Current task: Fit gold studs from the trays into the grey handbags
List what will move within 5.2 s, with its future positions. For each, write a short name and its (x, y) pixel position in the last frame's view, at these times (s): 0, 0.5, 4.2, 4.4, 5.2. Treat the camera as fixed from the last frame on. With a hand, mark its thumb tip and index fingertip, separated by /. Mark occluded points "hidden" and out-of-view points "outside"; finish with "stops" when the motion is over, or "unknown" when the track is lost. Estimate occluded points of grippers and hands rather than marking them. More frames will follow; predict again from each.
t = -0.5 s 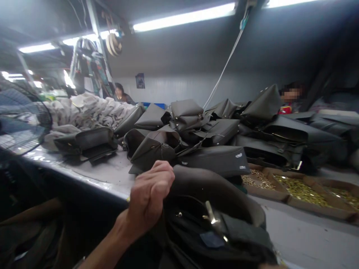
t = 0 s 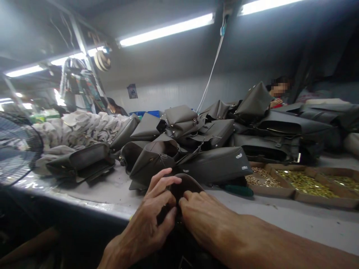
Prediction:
grey handbag: (182, 224) (193, 219) hidden (236, 199) (219, 210)
small gold stud: hidden hidden hidden (298, 169) (219, 177)
left hand: (171, 207)/(177, 213) (164, 192)/(181, 188) unknown

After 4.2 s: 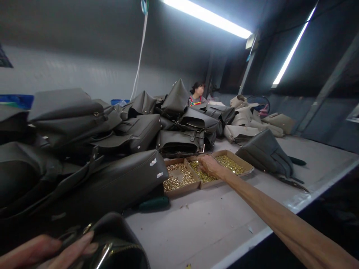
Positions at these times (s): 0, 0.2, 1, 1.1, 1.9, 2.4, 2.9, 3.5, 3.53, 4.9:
grey handbag: hidden (108, 268) outside outside outside outside outside outside hidden hidden
small gold stud: hidden (201, 159) (46, 262) (40, 263) (51, 256) hidden hidden hidden hidden hidden
right hand: (198, 166)/(200, 164) (200, 161)/(201, 165) outside/(62, 261) outside outside/(82, 239) (70, 254)/(84, 248) (95, 233)/(97, 235) outside outside outside

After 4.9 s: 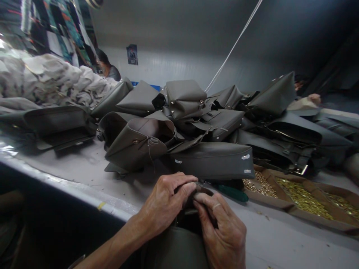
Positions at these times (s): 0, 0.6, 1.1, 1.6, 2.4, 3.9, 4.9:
grey handbag: (179, 238) (187, 240) (190, 232) (201, 238) (199, 241) (198, 257) (203, 243)
left hand: (194, 182)/(200, 191) (198, 185)/(205, 183) (199, 185)/(204, 182) (202, 189)/(205, 185) (203, 192)/(207, 187) (204, 198)/(201, 193) (194, 217)/(187, 204)
right hand: (201, 202)/(195, 199) (204, 203)/(199, 206) (205, 204)/(202, 206) (207, 201)/(209, 210) (203, 204)/(211, 212) (199, 210)/(211, 223) (196, 224)/(205, 232)

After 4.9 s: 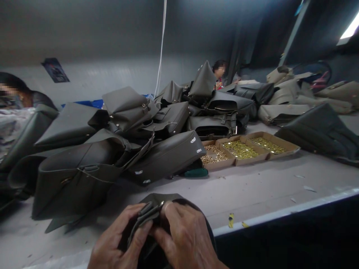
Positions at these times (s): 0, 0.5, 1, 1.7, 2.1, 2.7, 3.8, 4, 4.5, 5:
grey handbag: (163, 235) (164, 240) (151, 245) (150, 246) (156, 247) (172, 231) (161, 248) (154, 251) (157, 242) (163, 249)
green-handled bent awl: (194, 173) (194, 173) (194, 173) (194, 173) (194, 173) hidden (196, 224) (178, 230) (177, 222) (180, 223)
left hand: (147, 219)/(146, 210) (136, 197)/(138, 210) (138, 194)/(141, 201) (139, 193)/(143, 203) (143, 199)/(145, 196) (140, 195)/(137, 196) (132, 192)/(139, 192) (132, 193)/(140, 193) (135, 193)/(140, 189) (141, 200)/(144, 189)
right hand: (155, 223)/(161, 226) (184, 178)/(182, 183) (151, 215)/(143, 224) (155, 208)/(144, 206) (158, 226)/(150, 207) (188, 178)/(181, 178) (201, 227)/(180, 202) (188, 232)/(161, 212) (186, 224)/(164, 205) (185, 232)/(167, 204)

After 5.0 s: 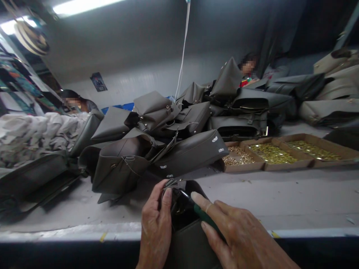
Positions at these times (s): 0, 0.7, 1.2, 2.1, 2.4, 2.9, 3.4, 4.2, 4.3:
grey handbag: (188, 233) (179, 232) (177, 228) (188, 229) (186, 229) (197, 235) (200, 231) (185, 228) (180, 229)
green-handled bent awl: (204, 214) (199, 210) (195, 209) (203, 201) (199, 207) (220, 221) (244, 184) (235, 182) (235, 182)
left hand: (169, 188)/(170, 180) (169, 195)/(168, 179) (168, 196)/(165, 180) (175, 194)/(169, 181) (176, 189)/(170, 179) (180, 187)/(177, 179) (173, 178)/(170, 169) (167, 176)/(171, 167) (166, 175)/(170, 166)
right hand: (209, 223)/(192, 196) (203, 224)/(187, 197) (197, 212)/(183, 192) (207, 216)/(184, 189) (203, 222)/(188, 190) (222, 220)/(203, 207) (246, 185)/(238, 173) (185, 192)/(178, 194) (185, 191)/(178, 193)

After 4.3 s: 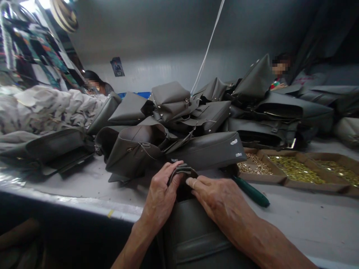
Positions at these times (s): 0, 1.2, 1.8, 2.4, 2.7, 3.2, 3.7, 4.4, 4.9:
grey handbag: (191, 228) (186, 231) (176, 226) (174, 214) (174, 214) (175, 209) (183, 207) (189, 214) (165, 244)
left hand: (182, 170)/(186, 162) (180, 170)/(185, 163) (180, 171)/(185, 163) (177, 169)/(185, 162) (177, 169)/(181, 170) (177, 171)/(180, 177) (181, 173)/(184, 170) (193, 167)/(201, 166) unknown
right hand: (198, 190)/(190, 190) (195, 192)/(187, 193) (189, 187)/(186, 189) (186, 180)/(182, 181) (186, 180)/(181, 181) (187, 177)/(182, 178) (191, 174)/(193, 160) (209, 220)/(218, 163) (194, 215)/(183, 198)

